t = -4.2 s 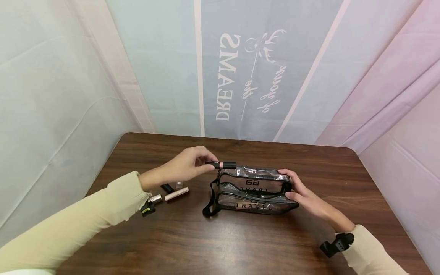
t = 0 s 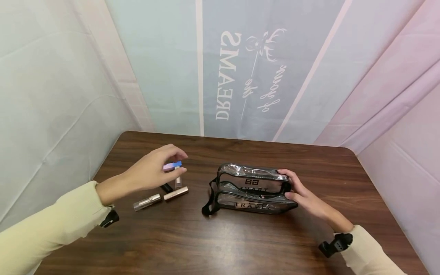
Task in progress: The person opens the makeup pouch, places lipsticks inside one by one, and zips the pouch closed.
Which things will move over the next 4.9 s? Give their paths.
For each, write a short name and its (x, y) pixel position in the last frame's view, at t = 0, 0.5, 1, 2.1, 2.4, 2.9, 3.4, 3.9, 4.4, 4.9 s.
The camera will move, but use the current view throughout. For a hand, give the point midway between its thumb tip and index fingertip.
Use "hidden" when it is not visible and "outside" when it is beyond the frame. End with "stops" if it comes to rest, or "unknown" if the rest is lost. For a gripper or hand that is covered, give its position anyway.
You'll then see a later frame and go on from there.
clear lip gloss with silver cap: (147, 202) (147, 202) (147, 202) (149, 200) (151, 198) (151, 197) (151, 194) (148, 189) (148, 181) (147, 176)
left hand: (188, 166) (166, 172) (150, 193) (145, 205) (150, 203) (150, 201) (149, 198) (146, 194) (146, 186) (146, 180)

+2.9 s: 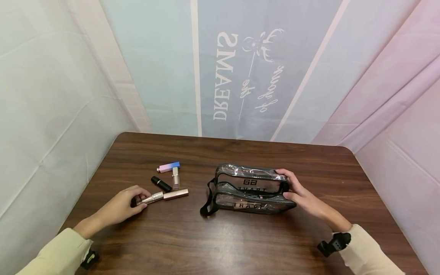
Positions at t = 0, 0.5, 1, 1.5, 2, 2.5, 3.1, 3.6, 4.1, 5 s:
clear lip gloss with silver cap: (149, 199) (148, 197) (146, 192) (145, 184) (144, 179) (147, 174) (155, 169) (168, 165) (183, 161) (223, 169)
left hand: (149, 203) (148, 200) (145, 195) (144, 188) (144, 182) (146, 178) (154, 173) (167, 169) (183, 165) (224, 172)

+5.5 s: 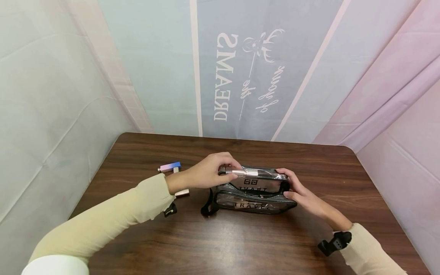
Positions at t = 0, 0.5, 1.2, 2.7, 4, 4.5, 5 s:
clear lip gloss with silver cap: (242, 173) (250, 178) (248, 179) (251, 195) stops
left hand: (243, 175) (253, 180) (251, 181) (250, 178) (226, 172) (207, 170) (178, 169)

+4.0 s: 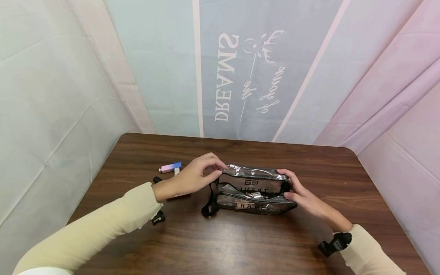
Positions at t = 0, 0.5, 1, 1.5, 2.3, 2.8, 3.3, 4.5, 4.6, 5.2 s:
left hand: (227, 172) (208, 170) (179, 169) (154, 169) (149, 177) (153, 180) (161, 181) (160, 186) stops

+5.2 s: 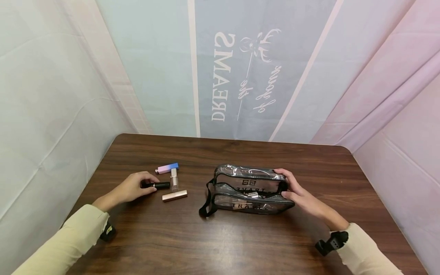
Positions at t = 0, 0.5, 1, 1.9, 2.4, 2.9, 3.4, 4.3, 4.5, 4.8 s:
black lipstick with thin gold band: (156, 186) (155, 181) (155, 178) (170, 172) (188, 172) (207, 174) (230, 174) (247, 180) stops
left hand: (158, 187) (156, 183) (155, 180) (171, 175) (190, 175) (210, 176) (232, 176) (251, 182) stops

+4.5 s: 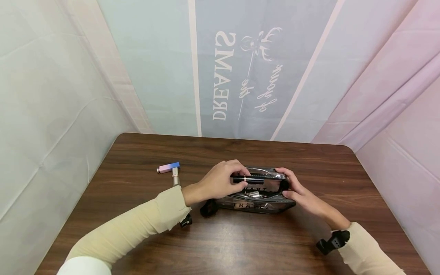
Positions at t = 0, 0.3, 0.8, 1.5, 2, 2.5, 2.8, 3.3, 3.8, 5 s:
black lipstick with thin gold band: (248, 180) (248, 180) (257, 195) (257, 195) (257, 195) hidden hidden hidden hidden hidden
left hand: (252, 182) (252, 182) (253, 182) (253, 182) (251, 179) (240, 170) (229, 172) (207, 173) (183, 181) (169, 198)

